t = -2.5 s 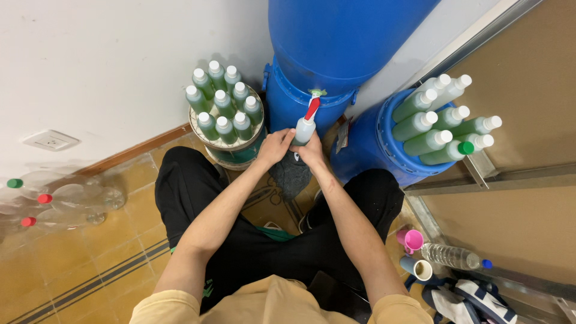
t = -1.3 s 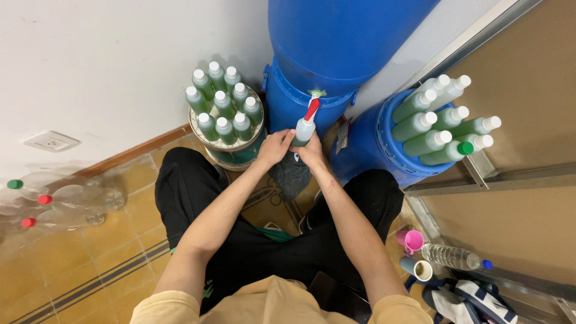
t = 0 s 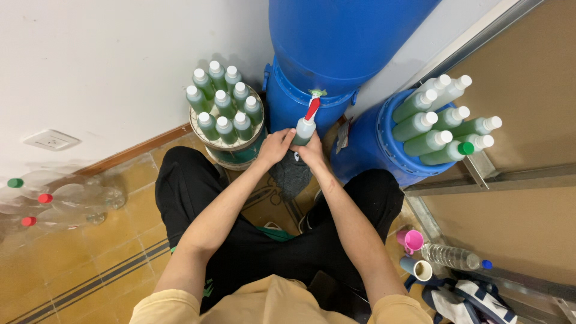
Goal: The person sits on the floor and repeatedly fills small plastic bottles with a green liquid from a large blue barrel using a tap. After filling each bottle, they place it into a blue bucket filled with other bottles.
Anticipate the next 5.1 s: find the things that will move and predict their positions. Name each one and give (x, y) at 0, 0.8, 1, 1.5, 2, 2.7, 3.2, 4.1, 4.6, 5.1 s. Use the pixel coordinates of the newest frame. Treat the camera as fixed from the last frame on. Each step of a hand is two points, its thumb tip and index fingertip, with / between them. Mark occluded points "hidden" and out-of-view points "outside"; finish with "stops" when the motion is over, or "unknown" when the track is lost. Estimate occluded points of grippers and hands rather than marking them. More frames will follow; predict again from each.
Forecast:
small plastic bottle with white cap: (304, 132) (304, 132) (304, 132) (304, 132) (304, 132) (305, 133) (299, 129) (298, 145) (295, 145) (316, 148)
left hand: (296, 128)/(298, 131) (295, 128)/(297, 131) (295, 128)/(298, 132) (294, 127)/(297, 131) (294, 128)/(297, 131) (301, 121)/(309, 103) (298, 105)/(313, 95) (303, 142)/(306, 138) (306, 150)/(294, 123) (298, 140)/(299, 123)
right hand: (286, 144)/(301, 125) (287, 142)/(301, 128) (286, 143)/(300, 127) (285, 143)/(300, 126) (285, 143)/(300, 126) (286, 137)/(302, 121) (282, 136)/(302, 119) (277, 153)/(295, 128) (279, 157)/(292, 137) (305, 157)/(318, 131)

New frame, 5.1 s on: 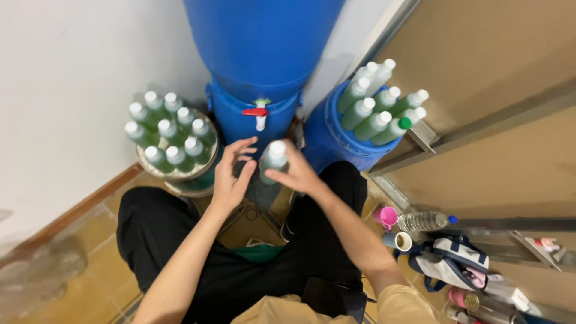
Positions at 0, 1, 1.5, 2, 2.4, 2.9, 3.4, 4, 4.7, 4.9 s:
small plastic bottle with white cap: (274, 161) (406, 94) (409, 88) stops
small plastic bottle with white cap: (381, 76) (381, 76) (384, 76) (368, 96) (268, 168) (261, 159) (258, 162) (269, 143) (262, 140) (267, 141)
left hand: (253, 158)/(250, 142) (276, 169)/(278, 169) (275, 173)/(278, 170) (272, 165)/(276, 159) (257, 156)/(262, 147) (256, 155)/(257, 142) (255, 156)/(266, 142) (236, 143)/(241, 151) (267, 120)/(252, 121) (269, 121)/(259, 128)
right hand: (265, 172)/(272, 144) (398, 88)/(402, 74) (390, 72)/(392, 61) (359, 85)/(380, 54) (250, 177)/(256, 144) (246, 173)/(251, 153) (243, 175)/(244, 151) (254, 154)/(264, 135) (246, 151)/(259, 132) (245, 155)/(256, 135)

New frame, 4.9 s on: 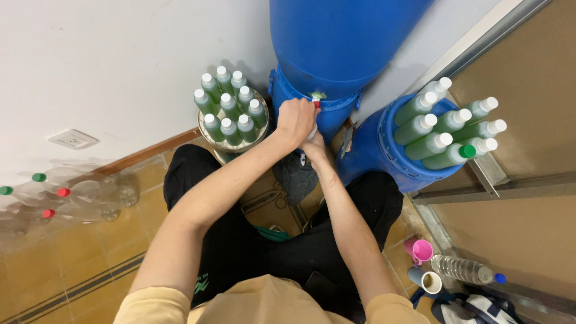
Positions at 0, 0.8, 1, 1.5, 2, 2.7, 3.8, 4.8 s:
left hand: (316, 114)/(305, 118) (285, 135)/(285, 139) (293, 135)/(296, 132) (300, 136)/(304, 133) stops
right hand: (287, 142)/(303, 126) (294, 147)/(308, 131) (293, 148)/(308, 130) (296, 150)/(305, 134) (294, 151)/(305, 133) (295, 149)/(305, 133) (293, 151)/(304, 134) (296, 145)/(304, 133)

